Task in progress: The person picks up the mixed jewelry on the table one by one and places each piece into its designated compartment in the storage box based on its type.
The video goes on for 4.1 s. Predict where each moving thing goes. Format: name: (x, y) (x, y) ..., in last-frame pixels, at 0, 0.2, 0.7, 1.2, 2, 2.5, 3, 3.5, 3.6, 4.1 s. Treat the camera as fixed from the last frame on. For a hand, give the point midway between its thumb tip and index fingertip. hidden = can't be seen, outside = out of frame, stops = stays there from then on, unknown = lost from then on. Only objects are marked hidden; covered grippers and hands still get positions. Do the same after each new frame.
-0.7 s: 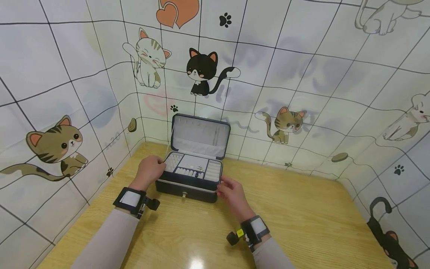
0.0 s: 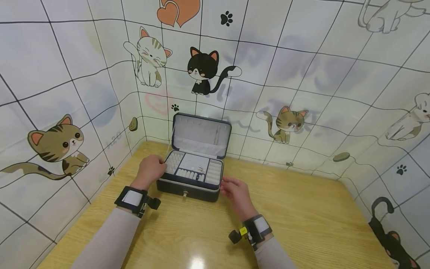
left hand: (165, 168) (164, 169) (164, 169) (164, 171) (165, 171) (166, 170) (165, 165) (167, 157) (167, 153) (169, 145)
right hand: (226, 181) (226, 181) (229, 179) (228, 179) (225, 180) (225, 182) (226, 181) (243, 169) (245, 166) (232, 158)

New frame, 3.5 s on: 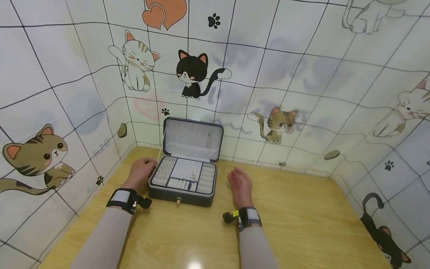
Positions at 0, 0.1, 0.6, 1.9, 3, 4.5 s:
navy jewelry box with hinged lid: (188, 162) (188, 162) (188, 162) (188, 162) (187, 165) (184, 174)
left hand: (158, 162) (158, 158) (160, 150) (163, 152) (162, 152) (163, 157)
right hand: (236, 171) (238, 169) (225, 161) (222, 161) (224, 158) (219, 161)

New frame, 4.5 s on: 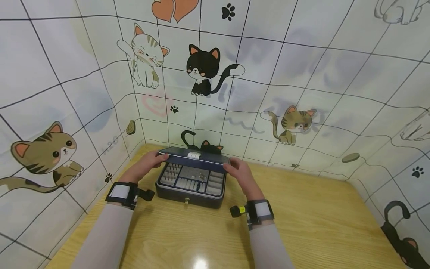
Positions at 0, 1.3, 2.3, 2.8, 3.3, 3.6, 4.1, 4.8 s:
left hand: (172, 156) (175, 161) (174, 166) (175, 167) stops
right hand: (229, 162) (222, 166) (219, 171) (219, 172) (220, 173) stops

